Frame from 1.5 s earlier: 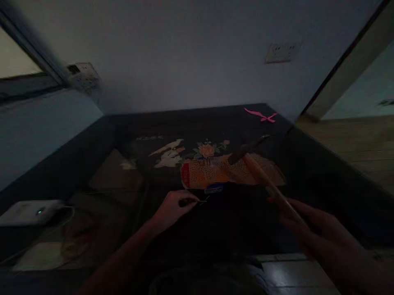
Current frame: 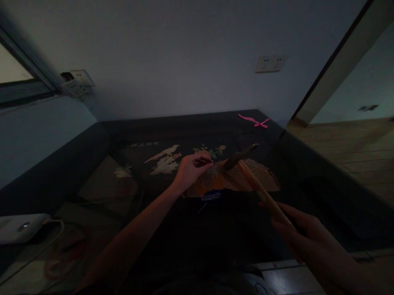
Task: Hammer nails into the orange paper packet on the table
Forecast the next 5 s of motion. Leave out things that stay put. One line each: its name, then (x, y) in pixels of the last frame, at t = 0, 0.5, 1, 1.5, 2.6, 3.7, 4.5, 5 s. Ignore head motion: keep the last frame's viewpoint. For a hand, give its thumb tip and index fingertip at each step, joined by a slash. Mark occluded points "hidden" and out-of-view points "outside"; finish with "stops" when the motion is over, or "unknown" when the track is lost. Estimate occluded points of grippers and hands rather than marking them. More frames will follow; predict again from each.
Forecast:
wooden-handled hammer: (260, 189) (259, 187) (251, 162) (246, 167) hidden (243, 175) (234, 176) (236, 173)
small metal nail: (213, 166) (212, 167) (212, 168) (212, 168) (211, 169) stops
right hand: (268, 217)/(258, 205) (266, 214)/(257, 201) (270, 203)/(260, 187) (263, 206)/(252, 192) unknown

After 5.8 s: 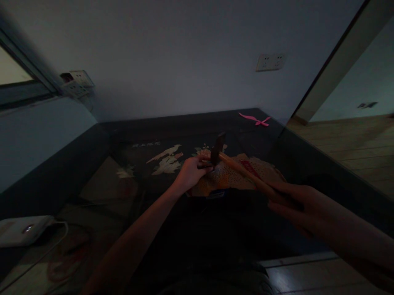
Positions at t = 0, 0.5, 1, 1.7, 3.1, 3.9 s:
wooden-handled hammer: (246, 173) (253, 172) (266, 181) (284, 193) (263, 189) (260, 172)
small metal nail: hidden hidden (209, 210) hidden (221, 167) (218, 166)
left hand: (212, 169)/(215, 161) (212, 169)/(213, 161) (205, 173)/(209, 168) (204, 208)/(205, 207) (219, 165)/(219, 164) (217, 166)/(217, 165)

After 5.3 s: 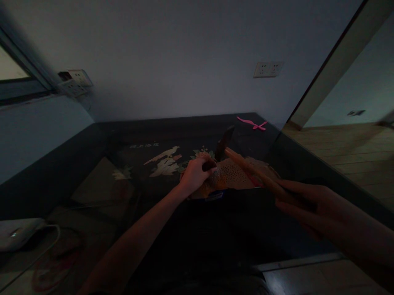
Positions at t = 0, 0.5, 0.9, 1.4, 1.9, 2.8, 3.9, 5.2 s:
wooden-handled hammer: (252, 170) (252, 167) (253, 169) (252, 170) (250, 175) (248, 177) (258, 191) (265, 194)
left hand: (215, 169)/(216, 167) (215, 170)/(216, 168) (214, 170)/(215, 165) (214, 170)/(215, 162) (214, 170)/(215, 161) (214, 170)/(215, 162) (192, 173)/(193, 171) (206, 211)/(209, 210)
right hand: (270, 203)/(262, 196) (270, 205)/(261, 196) (270, 204)/(262, 195) (269, 205)/(259, 195) (267, 206)/(259, 197) (265, 207)/(258, 201) (265, 221)/(254, 207) (269, 222)/(260, 209)

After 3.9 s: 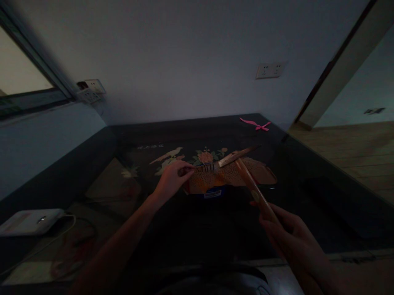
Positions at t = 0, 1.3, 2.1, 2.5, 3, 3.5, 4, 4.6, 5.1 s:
wooden-handled hammer: (254, 188) (261, 192) (268, 192) (264, 192) (267, 191) (265, 180) (248, 170) (252, 169) (252, 170)
small metal nail: hidden hidden hidden (210, 176) (217, 165) (216, 167) stops
left hand: (192, 172)/(193, 169) (203, 206)/(207, 205) (205, 217)/(205, 219) (208, 179)/(209, 179) (216, 163)/(217, 163) (215, 167)/(217, 165) stops
right hand: (258, 217)/(250, 204) (263, 218)/(256, 207) (269, 219)/(264, 206) (268, 219)/(261, 207) (269, 218)/(264, 207) (267, 206)/(263, 196) (262, 199)/(256, 192) (266, 202)/(259, 198) (264, 203)/(257, 195)

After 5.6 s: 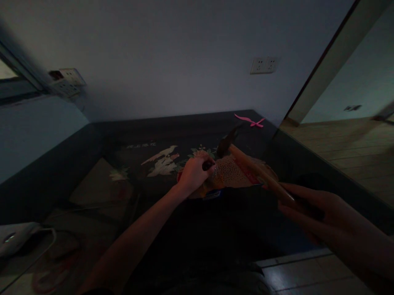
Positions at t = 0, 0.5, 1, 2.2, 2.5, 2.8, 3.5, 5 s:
wooden-handled hammer: (257, 170) (252, 174) (250, 178) (279, 176) (280, 189) (284, 190) (285, 198) (277, 164)
left hand: (212, 167)/(215, 165) (213, 167)/(215, 165) (212, 168)/(216, 165) (215, 168)/(215, 160) (210, 160)/(214, 154) (212, 220)/(216, 220) (210, 231)/(215, 231) (215, 165)/(215, 164)
right hand: (272, 207)/(262, 197) (269, 207)/(258, 196) (267, 208)/(256, 194) (289, 210)/(279, 194) (294, 225)/(275, 208) (299, 233)/(277, 215) (291, 235)/(274, 226) (283, 202)/(277, 201)

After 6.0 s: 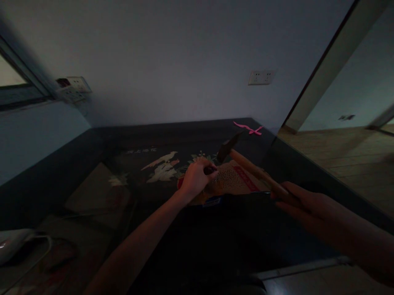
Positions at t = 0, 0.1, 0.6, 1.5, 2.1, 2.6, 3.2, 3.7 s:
wooden-handled hammer: (255, 170) (249, 176) (249, 180) (250, 179) (253, 178) (276, 184) (333, 228) (298, 250)
left hand: (216, 173)/(217, 170) (215, 173)/(217, 170) (214, 173)/(216, 171) (214, 173)/(217, 170) (215, 172)/(217, 170) (217, 173)/(218, 168) (181, 178)/(184, 174) (203, 201)/(194, 174)
right hand: (271, 202)/(266, 200) (269, 205)/(265, 205) (267, 206)/(262, 206) (265, 206)/(262, 205) (267, 207)/(263, 206) (286, 224)/(276, 209) (334, 285)/(312, 265) (309, 281)/(293, 262)

